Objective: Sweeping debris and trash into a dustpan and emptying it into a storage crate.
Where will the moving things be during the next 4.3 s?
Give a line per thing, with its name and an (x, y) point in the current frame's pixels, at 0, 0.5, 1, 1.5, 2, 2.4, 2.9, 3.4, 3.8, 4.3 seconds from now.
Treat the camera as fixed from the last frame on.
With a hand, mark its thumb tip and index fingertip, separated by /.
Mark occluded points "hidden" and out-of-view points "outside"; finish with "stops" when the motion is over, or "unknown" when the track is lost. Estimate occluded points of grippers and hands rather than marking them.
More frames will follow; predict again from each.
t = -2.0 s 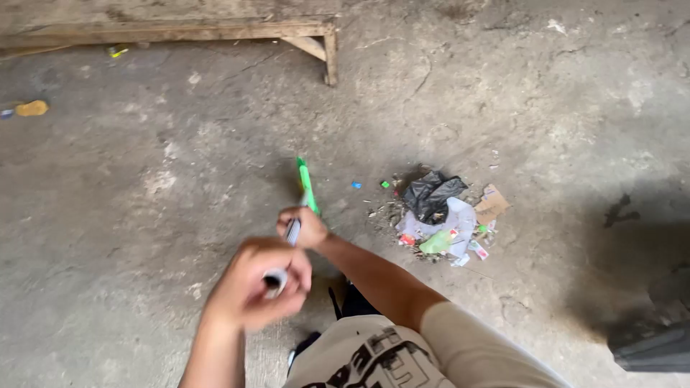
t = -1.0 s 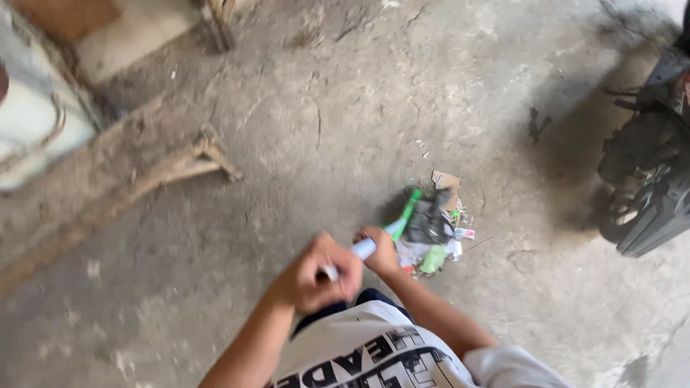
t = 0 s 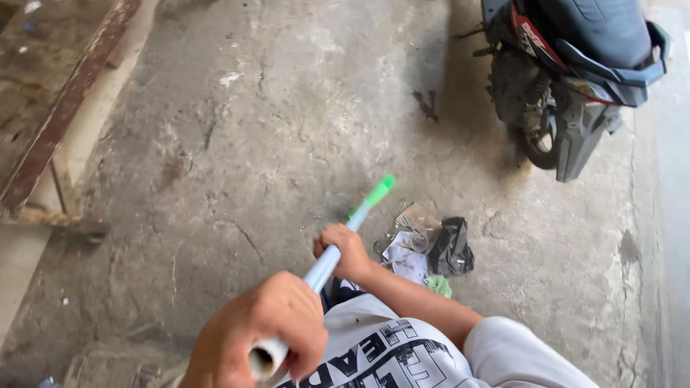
green broom with blue-white handle: (336, 248) (387, 187) (387, 137) (408, 307) outside outside outside outside outside hidden
brown cardboard scrap: (417, 220) (423, 181) (424, 228) (424, 228) (424, 228) hidden hidden hidden hidden hidden
left hand: (314, 373)/(300, 361) (369, 182)/(357, 190) (368, 132)/(366, 137) (450, 381)/(432, 381) outside outside outside outside outside unknown
right hand: (316, 250)/(330, 251) (365, 204)/(373, 205) (372, 160)/(373, 157) (424, 284)/(430, 294) outside outside outside outside outside outside

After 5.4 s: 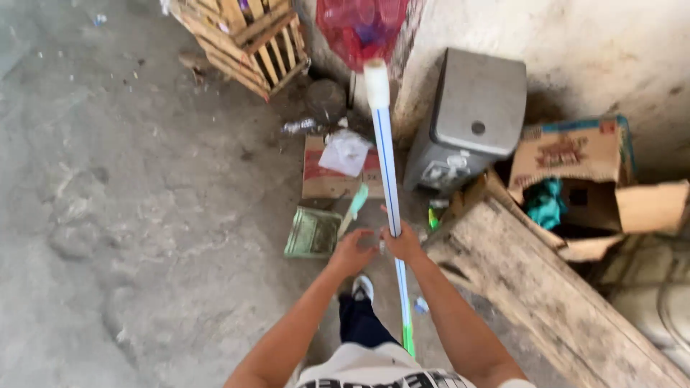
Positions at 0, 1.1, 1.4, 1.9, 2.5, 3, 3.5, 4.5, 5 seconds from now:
green broom with blue-white handle: (394, 216) (372, 193) (368, 202) (407, 266) outside outside outside hidden hidden
green long-handled dustpan: (316, 233) (319, 234) (320, 232) (339, 250) outside outside outside outside outside
left hand: (378, 250)/(370, 233) (367, 207)/(358, 191) (349, 216)/(345, 205) (358, 261)/(363, 249) outside outside outside unknown
right hand: (384, 230)/(382, 207) (368, 206)/(361, 192) (368, 222)/(357, 209) (400, 274)/(400, 260) outside outside outside unknown

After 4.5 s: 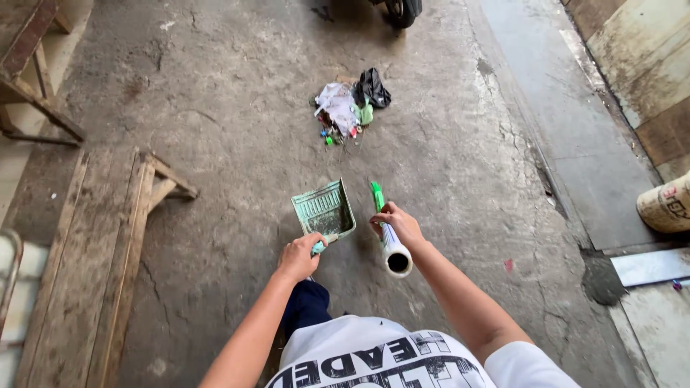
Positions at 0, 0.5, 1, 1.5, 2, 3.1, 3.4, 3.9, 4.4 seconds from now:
green broom with blue-white handle: (387, 228) (367, 134) (369, 89) (367, 70) (350, 81) (386, 109) (366, 106) stops
green long-handled dustpan: (325, 213) (311, 90) (315, 77) (317, 74) (315, 67) (314, 46) (316, 51) (314, 57) (311, 60)
white sheet of paper: (337, 107) (337, 107) (337, 107) (337, 107) (337, 107) (337, 107) (331, 49) (325, 54) (313, 55)
crumpled green plastic: (364, 113) (364, 113) (364, 113) (364, 113) (364, 113) hidden hidden (316, 66) (305, 54)
left hand: (318, 252)/(323, 243) (295, 120)/(306, 116) (312, 96)/(319, 94) (321, 99)/(323, 99) (317, 89)/(316, 84) (301, 60)/(299, 52) (309, 60)/(306, 52) (307, 63)/(299, 54) (306, 65)/(298, 58)
right hand: (380, 230)/(371, 224) (356, 122)/(359, 122) (355, 84)/(357, 84) (357, 69)/(360, 71) (355, 82)/(345, 76) (383, 113)/(389, 116) (369, 115)/(372, 115) stops

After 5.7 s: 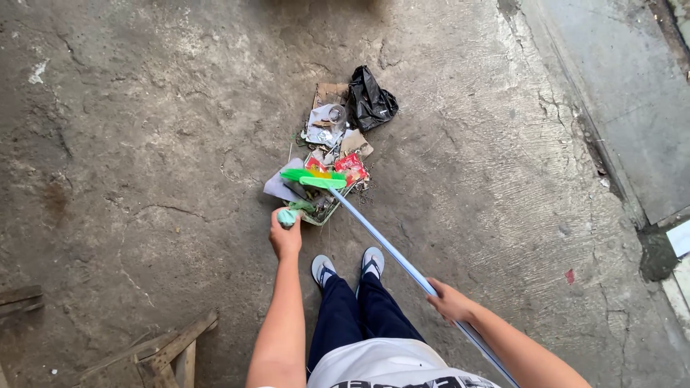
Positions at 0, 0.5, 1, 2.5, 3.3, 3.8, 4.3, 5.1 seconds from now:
green long-handled dustpan: (315, 203) (304, 209) (296, 208) (301, 204) stops
crumpled green plastic: (302, 205) (295, 212) (288, 208) stops
red and white carton piece: (316, 164) (316, 167) (300, 164) (306, 162) stops
left hand: (299, 215)/(286, 208) (272, 216)/(256, 210) (287, 238)/(274, 230) (287, 233)/(274, 226) (286, 236)/(274, 229) (290, 227)/(277, 220) (287, 221)/(275, 214) (279, 216)/(267, 209)
right hand: (426, 298)/(419, 281) (421, 289)/(419, 276) (411, 306)/(412, 291) (412, 303)/(413, 287) (413, 301)/(414, 285) stops

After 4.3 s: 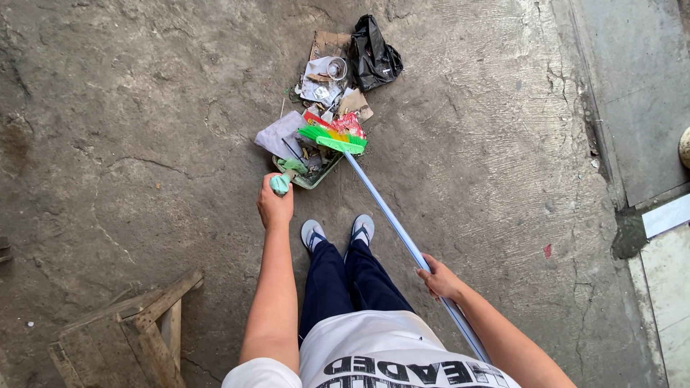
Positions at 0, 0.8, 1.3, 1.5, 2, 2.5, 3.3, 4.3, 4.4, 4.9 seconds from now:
green broom with blue-white handle: (404, 237) (404, 233) (408, 233) (399, 234) (383, 231) (391, 226) (410, 230) outside outside outside
green long-handled dustpan: (305, 167) (304, 164) (303, 164) (300, 163) (295, 162) (301, 160) (323, 162) outside outside outside
white sheet of paper: (280, 136) (279, 132) (280, 132) (279, 132) (272, 132) (276, 131) (292, 118) outside outside outside
crumpled green plastic: (291, 166) (290, 164) (290, 163) (288, 162) (283, 164) (287, 163) (301, 161) outside outside outside
red and white carton piece: (316, 120) (315, 116) (313, 118) (313, 119) (311, 120) (320, 117) (343, 109) outside outside outside
left hand: (291, 184)/(278, 176) (281, 178)/(268, 170) (291, 197)/(278, 189) (287, 194)/(277, 192) (274, 201)/(271, 194) (269, 203)/(264, 197) (229, 207)/(221, 195) outside outside outside
right hand: (417, 271)/(416, 254) (417, 269)/(417, 253) (427, 275)/(424, 266) (425, 273)/(416, 278) (411, 272)/(407, 280) (417, 282)/(418, 288) (411, 267)/(414, 269) outside outside outside

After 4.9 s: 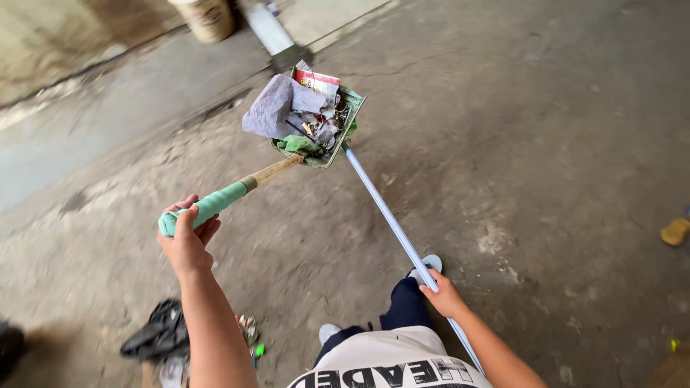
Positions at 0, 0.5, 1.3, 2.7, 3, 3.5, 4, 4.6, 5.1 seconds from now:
green broom with blue-white handle: (399, 232) (388, 223) (370, 107) outside outside outside outside outside outside
green long-handled dustpan: (317, 136) (314, 181) (329, 8) outside outside outside outside outside outside
white sheet of paper: (274, 108) (274, 175) outside outside outside outside outside outside outside
crumpled green plastic: (298, 144) (302, 194) (318, 11) outside outside outside outside outside outside
red and white carton piece: (317, 83) (298, 143) outside outside outside outside outside outside outside
left hand: (192, 208)/(186, 202) (253, 276)/(246, 274) (268, 17)/(268, 18) outside outside outside outside outside outside
right hand: (420, 286)/(422, 273) (423, 256)/(422, 249) (381, 143)/(384, 142) outside outside outside outside outside outside

